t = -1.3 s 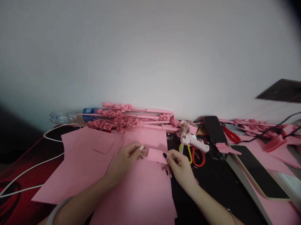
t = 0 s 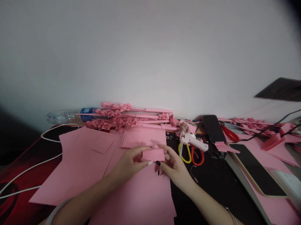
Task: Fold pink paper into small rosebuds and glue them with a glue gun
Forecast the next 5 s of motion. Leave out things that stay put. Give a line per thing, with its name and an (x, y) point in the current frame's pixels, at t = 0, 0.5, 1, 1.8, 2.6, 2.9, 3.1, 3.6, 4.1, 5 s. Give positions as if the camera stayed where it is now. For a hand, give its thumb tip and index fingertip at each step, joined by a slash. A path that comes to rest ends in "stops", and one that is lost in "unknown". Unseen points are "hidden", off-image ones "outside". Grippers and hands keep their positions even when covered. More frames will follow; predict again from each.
left hand: (150, 161)/(153, 149) (146, 150)/(151, 156) (148, 156)/(150, 157) (149, 159)/(153, 155) (150, 157)/(153, 154) (150, 156)/(153, 155) (149, 155)/(153, 154) (148, 156)/(150, 157) (150, 161)/(151, 165) (143, 154)/(147, 151)
right hand: (158, 164)/(158, 146) (160, 159)/(158, 149) (160, 158)/(159, 153) (159, 157)/(158, 158) (159, 157)/(158, 158) (161, 155)/(157, 157) (163, 155)/(159, 153) (167, 155)/(164, 152) (160, 157)/(158, 155) (169, 156)/(162, 153)

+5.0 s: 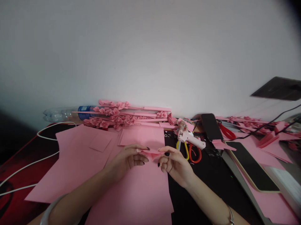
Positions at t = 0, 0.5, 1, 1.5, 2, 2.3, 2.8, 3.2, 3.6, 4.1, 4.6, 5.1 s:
small pink paper square: (152, 154) (151, 148) (153, 158) (156, 154) (155, 153) (156, 153) (154, 155) (154, 155) (153, 158) (154, 155) (155, 163) (154, 159)
left hand: (141, 151)/(145, 149) (143, 147)/(144, 155) (150, 156)/(147, 166) (149, 154)/(147, 163) (149, 153)/(146, 163) (151, 156)/(148, 157) (148, 153)/(147, 162) (149, 155)/(149, 178) (148, 156)/(144, 176) (150, 156)/(148, 169) (154, 164)/(154, 176) (151, 159)/(149, 180)
right hand: (167, 154)/(160, 150) (160, 152)/(157, 155) (158, 154)/(159, 159) (165, 154)/(161, 163) (158, 158)/(160, 165) (160, 155)/(163, 166) (160, 157)/(163, 170) (160, 158)/(163, 170) (156, 163)/(163, 174) (162, 157)/(163, 171) (160, 158)/(159, 172) (157, 159)/(155, 169)

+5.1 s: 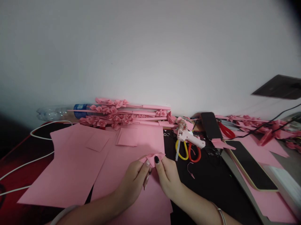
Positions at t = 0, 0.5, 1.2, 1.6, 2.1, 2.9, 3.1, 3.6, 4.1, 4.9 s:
small pink paper square: (152, 159) (151, 160) (152, 158) (152, 156) (151, 153) (152, 161) (152, 159) (150, 157) (150, 158) (149, 163)
left hand: (150, 159)/(147, 180) (151, 161)/(149, 178) (148, 158)/(152, 160) (147, 155)/(155, 154) (149, 154)/(152, 155) (150, 165)/(154, 160) (151, 163)/(154, 157) (148, 158)/(154, 153) (149, 158)/(152, 157) (149, 158)/(149, 163)
right hand: (156, 159)/(153, 169) (155, 162)/(151, 170) (153, 164)/(150, 172) (152, 160)/(149, 167) (154, 156)/(158, 156) (153, 161)/(156, 161) (156, 157)/(157, 164) (155, 158)/(156, 164) (154, 157)/(160, 161) (151, 160)/(156, 164)

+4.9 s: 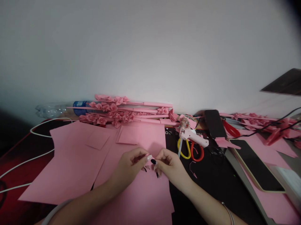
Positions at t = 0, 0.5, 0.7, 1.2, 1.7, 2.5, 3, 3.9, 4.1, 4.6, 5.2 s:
small pink paper square: (150, 162) (149, 163) (150, 158) (152, 170) (155, 169) (152, 159) (151, 158) (152, 160) (152, 161) (153, 163) (154, 165)
left hand: (151, 157)/(150, 162) (152, 157)/(150, 162) (154, 161)/(152, 159) (154, 174)/(150, 166) (156, 168)/(153, 165) (154, 158)/(143, 164) (154, 160)/(155, 167) (153, 156)/(152, 163) (155, 159)/(155, 164) (156, 162)/(156, 164) (155, 167)/(156, 156)
right hand: (152, 159)/(158, 163) (153, 158)/(158, 163) (154, 155)/(159, 161) (151, 167)/(159, 174) (156, 159)/(162, 170) (156, 155)/(165, 167) (157, 155)/(164, 169) (154, 165)/(153, 161) (152, 166)/(155, 166) (152, 162)/(159, 166) (155, 158)/(159, 164)

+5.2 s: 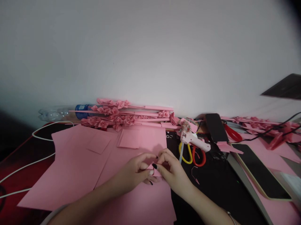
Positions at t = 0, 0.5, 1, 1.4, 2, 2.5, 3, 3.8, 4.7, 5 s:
small pink paper square: (155, 170) (155, 171) (155, 171) (155, 172) (152, 160) (158, 164) (158, 171) (153, 168) (155, 169) (154, 167)
left hand: (156, 172)/(157, 160) (156, 173)/(156, 153) (157, 174)/(157, 153) (156, 175)/(158, 155) (152, 159)/(156, 154) (154, 167)/(159, 165) (156, 171)/(158, 175) (159, 167)/(157, 168) (155, 162)/(156, 166) (155, 162)/(156, 165)
right hand: (156, 163)/(160, 169) (155, 165)/(159, 169) (154, 164)/(160, 168) (154, 165)/(159, 168) (156, 164)/(161, 162) (161, 158)/(160, 161) (157, 163)/(157, 167) (158, 164)/(148, 161) (158, 163)/(153, 167) (158, 166)/(149, 166)

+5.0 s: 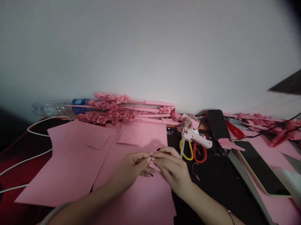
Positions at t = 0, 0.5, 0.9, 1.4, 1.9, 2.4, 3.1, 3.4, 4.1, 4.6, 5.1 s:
small pink paper square: (154, 164) (154, 158) (157, 158) (160, 168) (160, 170) (159, 168) (159, 158) (160, 162) (155, 153) (151, 159) (148, 157)
left hand: (156, 159)/(157, 162) (155, 159)/(157, 153) (153, 160)/(157, 154) (156, 165)/(159, 155) (156, 168)/(159, 155) (155, 165)/(158, 153) (158, 161)/(156, 160) (154, 157)/(153, 163) (155, 158)/(149, 151) (156, 162)/(155, 154) (153, 154)/(154, 155)
right hand: (158, 162)/(150, 163) (160, 164)/(147, 157) (168, 154)/(163, 149) (158, 158)/(166, 169) (155, 161)/(166, 169) (158, 156)/(164, 167) (160, 159)/(168, 168) (158, 161)/(159, 164) (156, 161)/(151, 165) (159, 159)/(150, 159) (161, 162)/(151, 157)

